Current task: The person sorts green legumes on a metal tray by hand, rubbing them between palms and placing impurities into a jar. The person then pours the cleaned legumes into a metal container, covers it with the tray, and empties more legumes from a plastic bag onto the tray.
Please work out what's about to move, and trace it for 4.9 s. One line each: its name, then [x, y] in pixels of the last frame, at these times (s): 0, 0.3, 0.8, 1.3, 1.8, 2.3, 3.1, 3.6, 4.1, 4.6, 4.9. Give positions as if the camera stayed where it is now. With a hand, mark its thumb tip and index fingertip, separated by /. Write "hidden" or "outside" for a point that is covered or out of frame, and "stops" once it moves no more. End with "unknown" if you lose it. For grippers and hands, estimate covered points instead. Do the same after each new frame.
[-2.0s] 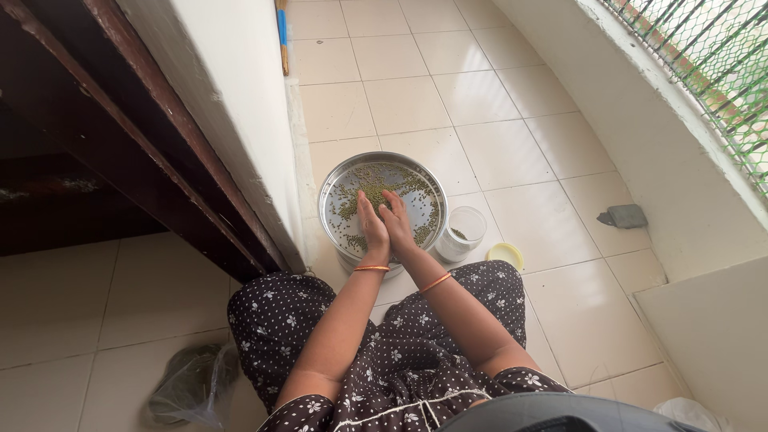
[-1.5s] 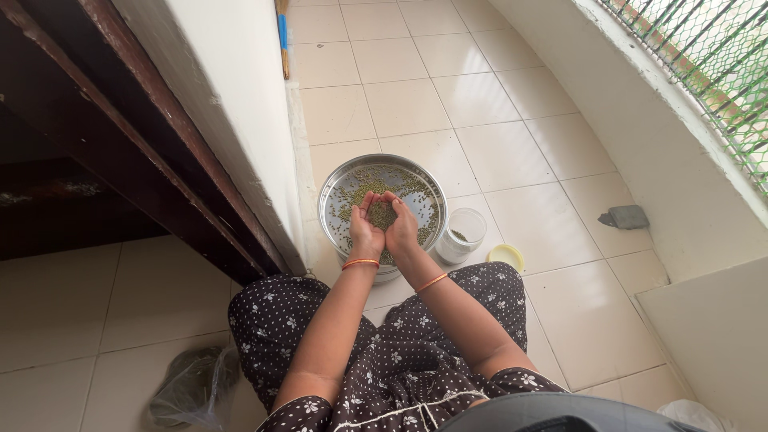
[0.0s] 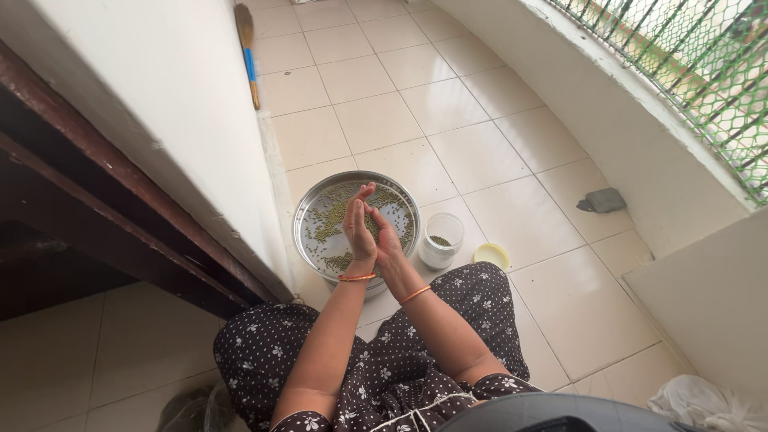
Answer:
green legumes: [371, 224] [374, 226] [374, 228] [443, 211] [452, 225] [350, 232] [350, 232] [358, 240] [347, 249] [344, 222] [346, 219]
left hand: [357, 202]/[371, 190] [364, 199]/[354, 177] [334, 211]/[336, 195] [415, 208]/[428, 196] [425, 212]/[436, 207] [428, 212]/[437, 207] [385, 195]/[382, 182] [335, 197]/[327, 191] [325, 200]/[307, 182] [308, 195]/[309, 184] [318, 202]/[319, 195]
right hand: [376, 208]/[364, 206] [374, 213]/[359, 211] [379, 211]/[373, 207] [453, 196]/[449, 191] [465, 201]/[453, 206] [448, 207]/[434, 207] [410, 199]/[413, 184] [342, 211]/[340, 197] [346, 283]/[324, 263] [347, 229]/[345, 201] [346, 244]/[348, 202]

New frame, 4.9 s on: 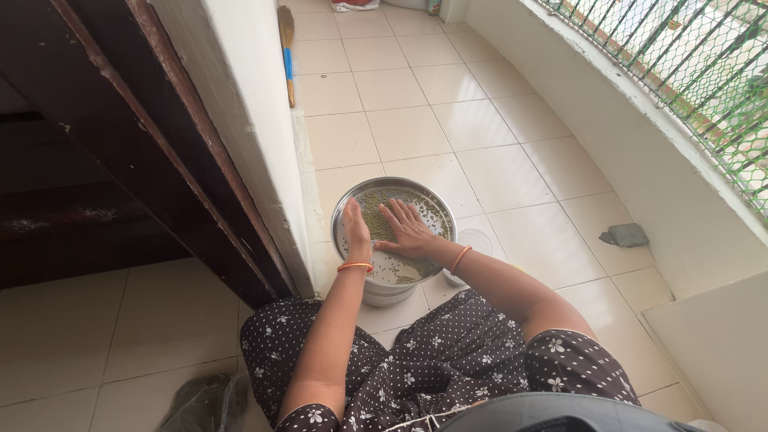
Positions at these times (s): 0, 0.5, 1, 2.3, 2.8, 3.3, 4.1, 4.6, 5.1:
green legumes: [379, 222] [372, 225] [373, 223] [408, 220] [395, 236] stops
left hand: [353, 204]/[352, 197] [354, 206]/[346, 194] [359, 208]/[354, 194] [377, 211]/[381, 206] [388, 222]/[387, 212] [386, 222]/[388, 214] [371, 211]/[374, 202] [367, 211]/[369, 204] [375, 201]/[375, 197]
right hand: [377, 247]/[382, 206] [366, 246]/[364, 214] [368, 241]/[368, 228] [411, 205]/[409, 207] [437, 196]/[437, 209] [480, 213]/[473, 223] [465, 236]/[465, 235] [436, 225]/[439, 223] [439, 228]/[439, 222]

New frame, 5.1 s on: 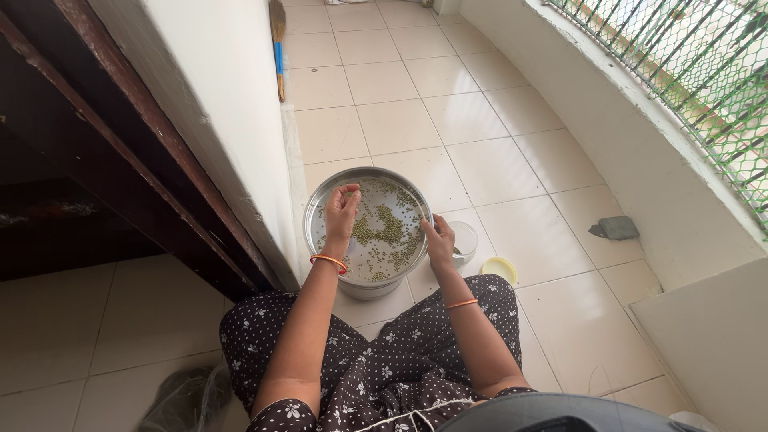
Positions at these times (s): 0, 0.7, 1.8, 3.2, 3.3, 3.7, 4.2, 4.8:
round steel tray: [367, 226] [387, 206] [420, 181] [473, 171] [469, 172] [469, 172] [468, 176] [467, 183]
green legumes: [379, 227] [390, 242] [412, 226] [463, 213] [460, 215] stops
left hand: [357, 193]/[357, 189] [327, 198]/[317, 184] [356, 199]/[359, 196] [408, 194]/[418, 201] [407, 196]/[413, 205] [408, 201]/[418, 195] [407, 202]/[414, 204] [409, 197]/[421, 184]
right hand: [423, 221]/[423, 214] [443, 217]/[444, 211] [478, 202]/[476, 193] [515, 202]/[506, 199] [512, 201]/[504, 199] [510, 202]/[498, 205] [512, 202]/[502, 199] [513, 206]/[501, 205]

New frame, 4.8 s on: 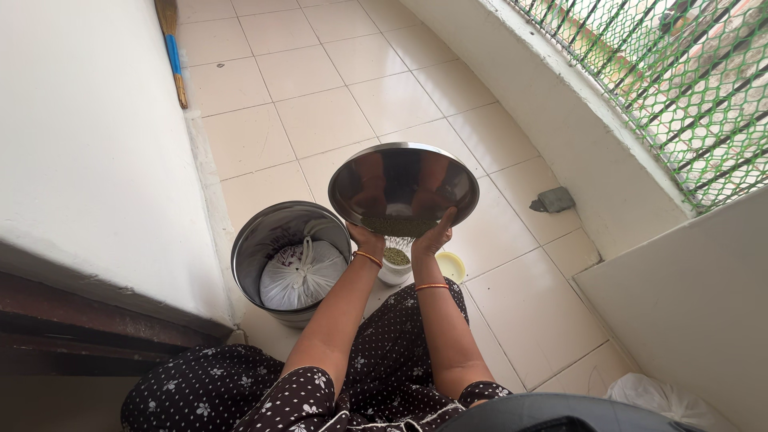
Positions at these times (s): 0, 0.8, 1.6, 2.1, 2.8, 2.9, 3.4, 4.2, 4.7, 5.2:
round steel tray: [403, 191] [420, 203] [410, 212] [408, 215] [417, 181] [413, 181] [362, 189] [289, 255] [274, 241] [274, 241]
clear plastic jar: [396, 263] [396, 263] [396, 263] [396, 263] [396, 263] [396, 263] [396, 263] [396, 263] [410, 254] [466, 224]
green legumes: [398, 228] [397, 244] [460, 230] stops
left hand: [344, 211]/[356, 194] [348, 219]/[362, 201] [346, 218]/[360, 201] [346, 217]/[360, 201] [346, 223]/[369, 208] [353, 222]/[381, 209] [277, 227]/[271, 202] [216, 296]/[212, 281] [332, 309]/[336, 304] [325, 295]/[328, 286]
right hand: [455, 210]/[444, 208] [462, 218]/[450, 209] [452, 215]/[442, 206] [438, 213]/[426, 212] [441, 216]/[428, 203] [443, 216]/[428, 204] [415, 224]/[409, 216] [356, 253]/[361, 242] [405, 266]/[414, 266] [453, 231]/[460, 230]

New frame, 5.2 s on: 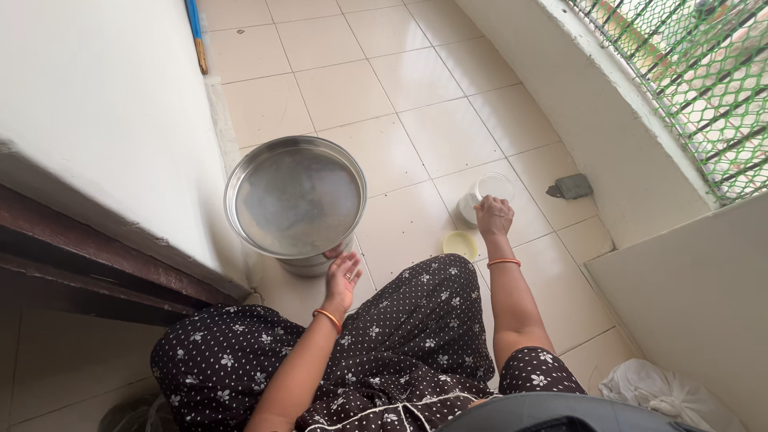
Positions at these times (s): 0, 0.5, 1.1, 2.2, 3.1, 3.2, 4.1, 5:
clear plastic jar: [485, 200] [484, 200] [484, 200] [484, 200] [484, 200] [484, 200] [484, 200] [436, 184]
yellow jar lid: [461, 246] [461, 246] [461, 246] [440, 233] [533, 273] stops
left hand: [346, 261]/[349, 253] [399, 303]/[396, 306] [371, 301]/[382, 278] [412, 240]/[405, 215] [419, 244]/[417, 219] [401, 256]/[388, 231] [395, 225]/[383, 197] [379, 260]/[379, 245]
right hand: [473, 205]/[481, 204] [395, 290]/[396, 290] [436, 237]/[437, 235] [450, 221]/[447, 220] [489, 261]/[496, 247] [465, 251]/[468, 233] [412, 191]/[425, 170] [434, 183]/[437, 178]

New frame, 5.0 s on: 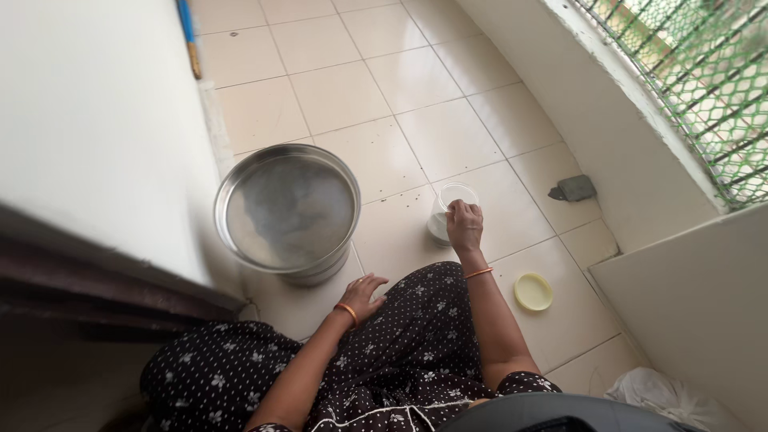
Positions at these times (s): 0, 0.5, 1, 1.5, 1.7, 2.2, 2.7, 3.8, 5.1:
round steel tray: [288, 209] [288, 209] [314, 244] [306, 264] stops
clear plastic jar: [451, 214] [452, 230] stops
yellow jar lid: [533, 292] [533, 292] [533, 292] [533, 292] [533, 292] [533, 292] [485, 267] [464, 191] [455, 213]
left hand: [384, 299]/[385, 281] [278, 263]/[241, 246] [262, 285]/[263, 266] [242, 326]/[202, 287] [340, 368]/[336, 305] [284, 403]/[282, 353] outside outside outside
right hand: [448, 214]/[452, 209] [383, 240]/[396, 213] [382, 245]/[378, 241] [389, 279]/[392, 245] [354, 310]/[298, 270] [480, 267]/[502, 247] [525, 272]/[533, 265] [465, 212]/[471, 201] [424, 241]/[453, 197]

